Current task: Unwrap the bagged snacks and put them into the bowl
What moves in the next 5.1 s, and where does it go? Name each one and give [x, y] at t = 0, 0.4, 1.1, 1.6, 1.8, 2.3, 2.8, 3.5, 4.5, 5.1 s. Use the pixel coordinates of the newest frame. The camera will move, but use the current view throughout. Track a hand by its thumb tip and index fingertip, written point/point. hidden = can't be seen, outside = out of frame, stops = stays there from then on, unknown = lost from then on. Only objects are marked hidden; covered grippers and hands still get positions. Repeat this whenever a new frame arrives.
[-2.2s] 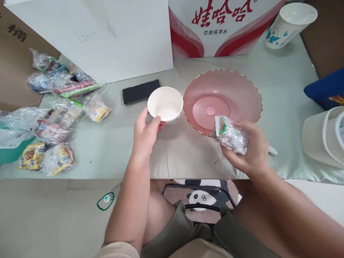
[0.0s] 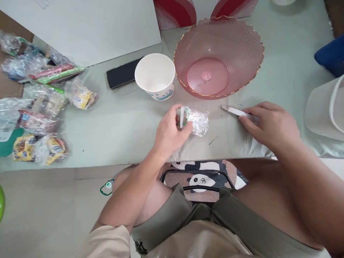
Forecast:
white utility knife: [242, 114] [255, 112] stops
bunch of green and white snack packets: [193, 120] [194, 122] [189, 125] [187, 129] [188, 130] [195, 124] [199, 124] [190, 126] [190, 126] [195, 134]
clear plastic wrap: [196, 122] [192, 121] [180, 123] [190, 131] [190, 131] [197, 125] [195, 126] [189, 126] [178, 128] [168, 131]
left hand: [188, 122]/[182, 108] [192, 117]/[190, 118] [163, 121]/[163, 113] [150, 122]/[153, 117] [158, 120]/[160, 110] [173, 127]/[174, 128] [171, 120]/[168, 121] [159, 100]/[159, 99] [156, 94]/[152, 99] [156, 96]/[155, 98]
right hand: [242, 116]/[241, 115] [201, 132]/[196, 117] [200, 129]/[200, 132] [226, 118]/[221, 116] [213, 141]/[208, 124] [229, 117]/[226, 119] [228, 121]/[226, 121] [235, 102]/[230, 104] [200, 139]/[192, 142] [197, 139]/[187, 126]

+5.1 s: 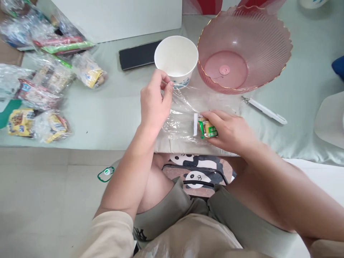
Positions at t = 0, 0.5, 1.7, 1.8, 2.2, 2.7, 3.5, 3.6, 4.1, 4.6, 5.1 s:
bunch of green and white snack packets: [206, 127] [252, 107] [283, 124] [309, 111] [236, 43] [229, 60] stops
clear plastic wrap: [191, 115] [199, 123] [202, 129] [200, 133] [202, 134] [193, 126] [209, 123] [212, 121] [233, 108] [230, 109] [223, 114]
left hand: [176, 79]/[173, 83] [174, 89]/[176, 90] [172, 92]/[172, 94] [178, 96]/[174, 94] [179, 101]/[181, 99] [178, 77]/[177, 82] [190, 78]/[183, 81] [184, 73]/[175, 77] [178, 78]/[173, 67] [190, 97]/[184, 94] [174, 86]/[170, 95]
right hand: [208, 132]/[200, 117] [230, 121]/[246, 96] [251, 135]/[279, 106] [260, 122]/[305, 84] [229, 49]/[240, 30] [252, 118]/[245, 109] [230, 140]/[244, 139] [233, 132]/[249, 133] [251, 107]/[254, 111] [270, 98]/[254, 105] [268, 110]/[271, 109]

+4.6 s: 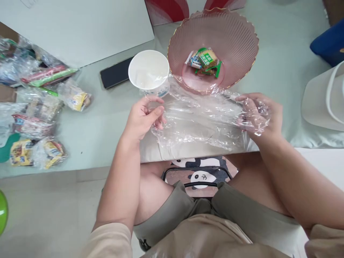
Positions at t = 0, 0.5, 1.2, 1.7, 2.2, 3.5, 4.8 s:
clear plastic wrap: [204, 115] [198, 121] [204, 124] [191, 153] [191, 121] [189, 135] [192, 125]
left hand: [168, 107]/[163, 104] [150, 99]/[148, 109] [167, 127]/[168, 103] [176, 141]/[189, 121] [192, 113]/[189, 117] [174, 106]/[176, 117] [176, 116]/[174, 118]
right hand: [241, 98]/[234, 104] [245, 108]/[249, 106] [241, 114]/[249, 108] [204, 146]/[200, 126] [194, 122]/[199, 124] [213, 115]/[205, 124] [214, 118]/[207, 127]

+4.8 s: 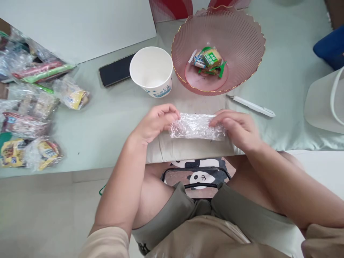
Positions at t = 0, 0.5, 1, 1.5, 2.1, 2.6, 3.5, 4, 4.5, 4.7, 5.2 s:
white utility knife: [252, 106] [252, 106] [252, 106] [252, 106] [252, 106] [252, 106] [252, 106] [252, 106] [225, 129] [186, 137] [228, 139]
clear plastic wrap: [197, 126] [196, 131] [197, 124] [197, 125] [151, 76] hidden hidden [154, 79] stops
yellow cookie packet bunch: [75, 96] [75, 96] [75, 96] [75, 96] [75, 96] [75, 96] [117, 94] [179, 128] [181, 122] stops
clear plastic wrap: [73, 94] [73, 94] [73, 94] [73, 94] [73, 94] [73, 94] [121, 90] [181, 127] [183, 122] stops
left hand: [180, 116]/[178, 118] [181, 116]/[188, 110] [198, 127]/[199, 113] [185, 118]/[181, 106] [133, 99]/[130, 108] [115, 100]/[111, 111] [65, 102]/[68, 99] [171, 134]/[174, 117] [174, 130]/[180, 109] [173, 130]/[182, 111] [171, 128]/[172, 113]
right hand: [219, 119]/[212, 128] [200, 144]/[204, 145] [203, 127]/[209, 124] [202, 121]/[212, 111] [149, 69]/[146, 69] [123, 69]/[111, 65] [103, 120]/[76, 99] [233, 121]/[233, 113] [224, 139]/[218, 138] [191, 144]/[186, 145] [227, 144]/[229, 150]

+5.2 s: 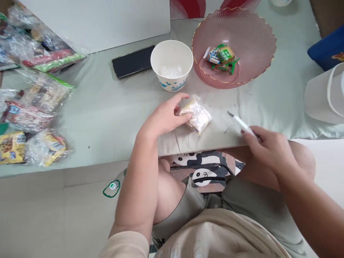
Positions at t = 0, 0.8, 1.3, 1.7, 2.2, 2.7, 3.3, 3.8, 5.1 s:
white utility knife: [245, 127] [261, 107] stops
yellow cookie packet bunch: [196, 114] [199, 124] [203, 125] [205, 127] [208, 123] [205, 110] [209, 110] [214, 115] [198, 120]
clear plastic wrap: [197, 114] [199, 124] [202, 125] [203, 127] [216, 119] [207, 113] [205, 112] [204, 126] [196, 129]
left hand: [190, 117]/[188, 104] [193, 115]/[188, 117] [193, 116]/[190, 101] [205, 115]/[203, 109] [205, 114]/[204, 114] [189, 90]/[184, 92] [168, 106]/[172, 104] [186, 127]/[191, 127] [185, 136]/[175, 149]
right hand: [242, 133]/[242, 139] [209, 125]/[206, 124] [215, 120]/[211, 124] [218, 118]/[213, 121] [251, 108]/[250, 111] [236, 109]/[238, 93] [256, 106]/[251, 110] unknown

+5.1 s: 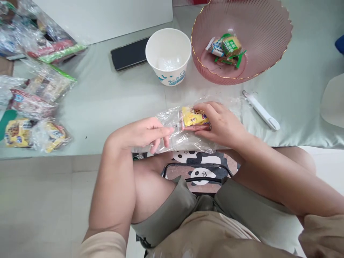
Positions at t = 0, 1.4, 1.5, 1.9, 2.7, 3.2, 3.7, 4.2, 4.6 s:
yellow cookie packet bunch: [195, 118] [226, 61] stops
clear plastic wrap: [191, 128] [191, 128] [193, 126] [209, 110] [204, 115] [214, 107] [223, 129] [210, 137] [208, 107]
left hand: [175, 134]/[164, 147] [175, 95]/[176, 105] [173, 93]/[176, 102] [169, 80]/[171, 94] [175, 105]/[168, 87] [166, 92]/[162, 92] [181, 101]/[175, 97] [183, 125]/[189, 100] [186, 97]/[185, 90]

